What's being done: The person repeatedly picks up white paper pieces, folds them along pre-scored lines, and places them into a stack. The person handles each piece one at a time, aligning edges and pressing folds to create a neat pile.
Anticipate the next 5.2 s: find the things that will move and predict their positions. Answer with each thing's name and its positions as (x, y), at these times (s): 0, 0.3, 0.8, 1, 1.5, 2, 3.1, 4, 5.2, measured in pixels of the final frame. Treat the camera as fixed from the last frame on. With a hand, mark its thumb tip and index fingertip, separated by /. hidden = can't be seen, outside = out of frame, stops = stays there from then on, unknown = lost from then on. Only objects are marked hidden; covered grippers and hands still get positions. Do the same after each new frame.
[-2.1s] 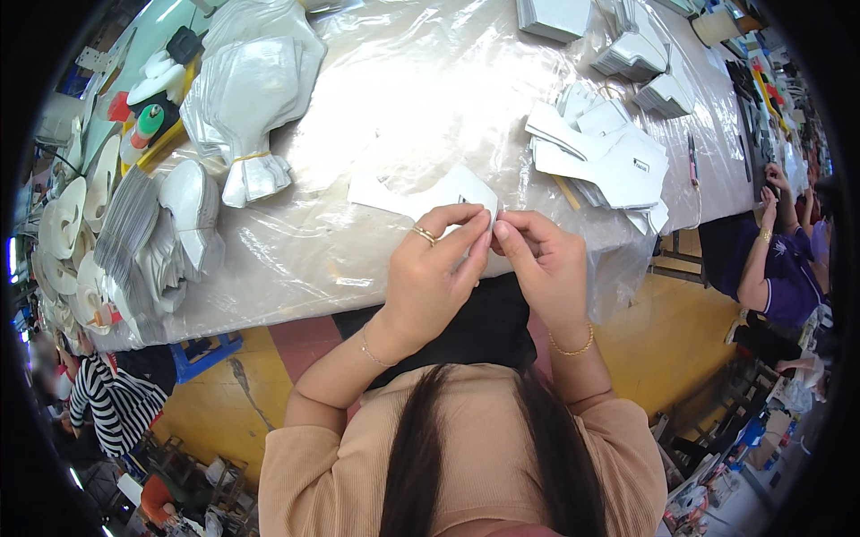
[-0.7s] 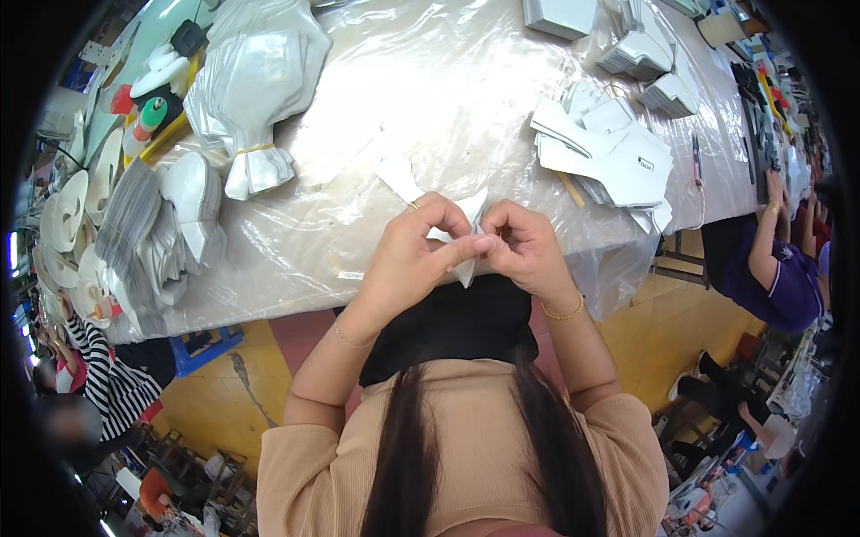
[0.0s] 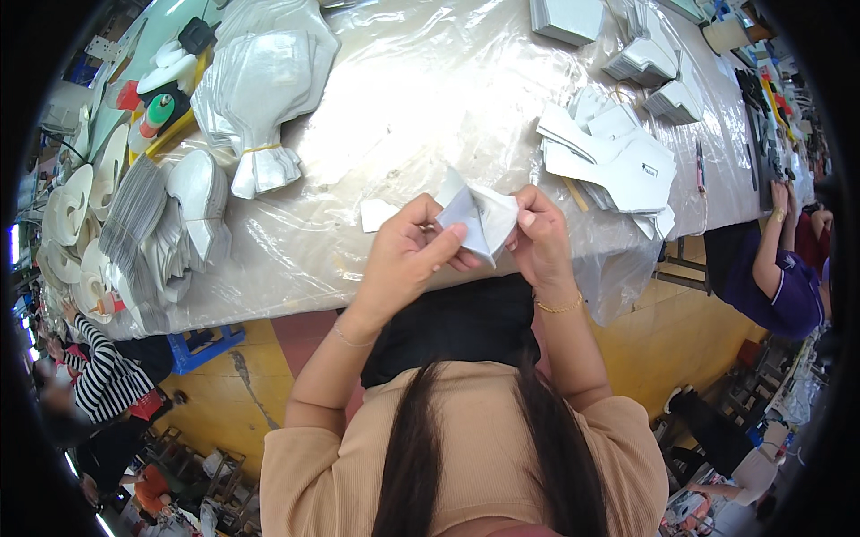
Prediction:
white shoe panel with slot cutout: (460, 215) (469, 202) (459, 222) (450, 199) (435, 217) (453, 209) (471, 226) (475, 235) (474, 234)
white backing piece with logo label: (496, 215) (512, 212) (495, 204) (489, 194) (479, 219) (503, 226) hidden (503, 194) hidden
left hand: (460, 226)/(453, 232) (498, 235)/(484, 235) (464, 237)/(446, 203) (465, 238)/(466, 202) (488, 254)/(479, 245) (463, 249)/(455, 241) (430, 235)/(428, 207) (459, 273)/(471, 235) (462, 275)/(488, 232)
right hand: (518, 215)/(511, 215) (510, 233)/(522, 240) (502, 213)/(515, 224) (497, 210)/(512, 220) (493, 236)/(502, 236) (510, 232)/(521, 233) (511, 207)/(518, 212) (504, 221)/(512, 212) (514, 221)/(525, 217)

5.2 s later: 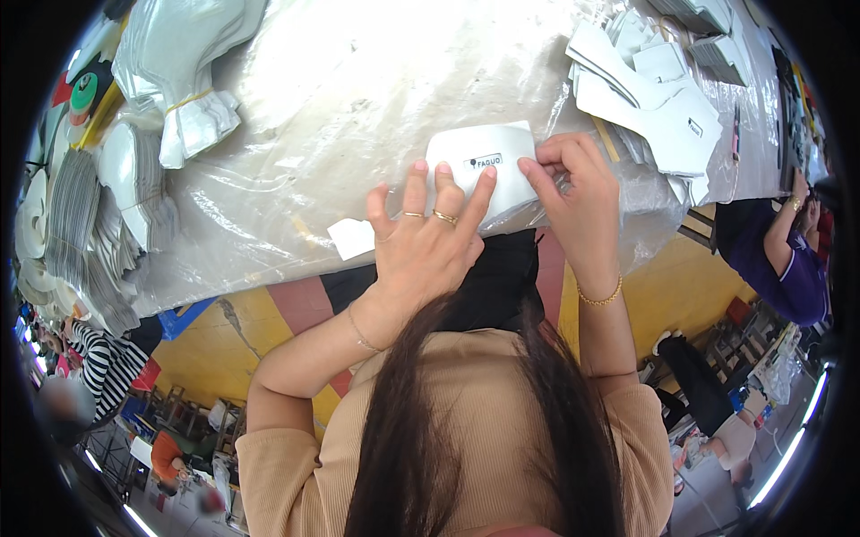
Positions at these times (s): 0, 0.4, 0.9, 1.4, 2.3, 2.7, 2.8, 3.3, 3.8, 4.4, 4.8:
white shoe panel with slot cutout: (473, 177) (474, 177) (476, 166) (475, 175) (475, 166) (473, 174) (472, 173) (440, 178) (430, 185) (436, 186) (436, 195)
left hand: (456, 225)/(491, 176) (461, 225)/(500, 174) (468, 229)/(497, 172) (462, 230)/(443, 160) (468, 234)/(489, 167) (465, 239)/(489, 171) (471, 245)/(487, 176) (484, 218)/(478, 207) (490, 228)/(456, 219) (486, 236)/(464, 222) (428, 196)/(434, 194)
right hand: (525, 164)/(540, 161) (524, 162)/(537, 152) (495, 200)/(500, 144) (500, 233)/(533, 156) (486, 227)/(507, 155) (504, 224)/(516, 176) (515, 198)/(533, 162) (508, 193)/(513, 184) (489, 209)/(483, 187) (487, 210)/(490, 203) (494, 166)/(493, 170)

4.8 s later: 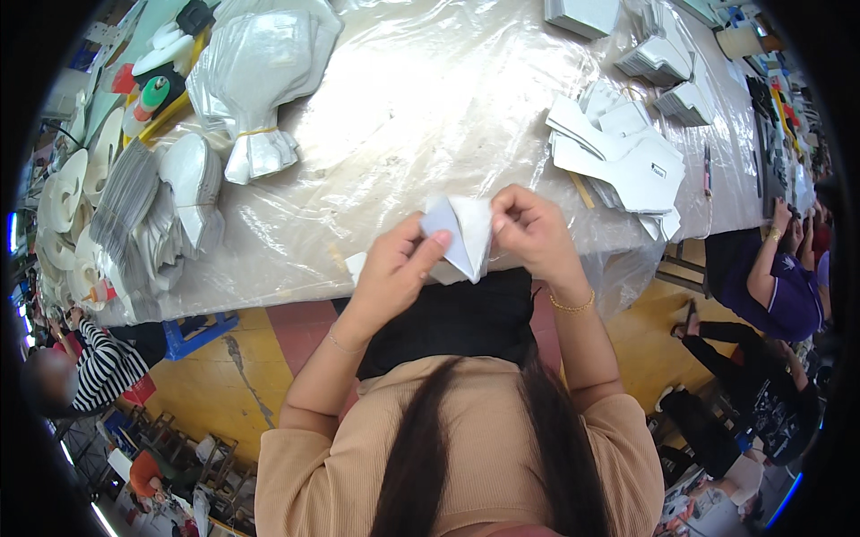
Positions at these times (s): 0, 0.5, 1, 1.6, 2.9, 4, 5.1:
white shoe panel with slot cutout: (446, 235) (467, 237) (440, 242) (297, 320) (427, 218) (421, 223) (434, 240)
white backing piece with logo label: (474, 228) (510, 227) (480, 215) (384, 226) (430, 164) (430, 164) (426, 199)
left hand: (440, 234)/(445, 235) (460, 235)/(460, 241) (420, 256)/(425, 250) (262, 362)/(301, 331) (394, 254)/(393, 223) (389, 238)/(381, 204) (412, 200)/(415, 176)
right hand: (491, 212)/(491, 216) (517, 197)/(504, 200) (492, 196)/(504, 193) (406, 193)/(421, 161) (458, 203)/(469, 199) (451, 220)/(460, 203) (454, 246)/(451, 234)

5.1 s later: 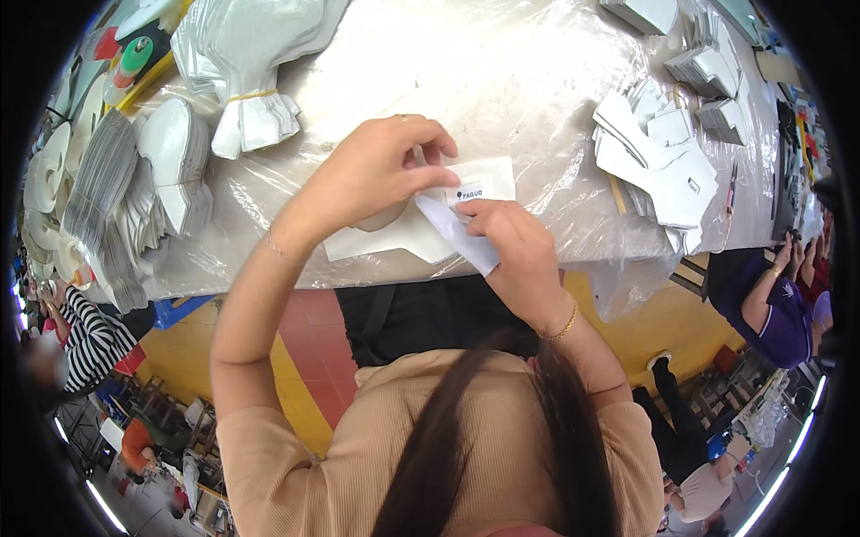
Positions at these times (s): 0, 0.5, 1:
white shoe panel with slot cutout: (454, 231) (433, 267) (358, 354)
white backing piece with logo label: (464, 199) (463, 207) (448, 229)
left hand: (432, 183)/(437, 156) (440, 210)/(483, 145) (439, 209)/(487, 128)
right hand: (475, 238)/(475, 227) (455, 282)/(453, 271) (396, 377)/(366, 371)

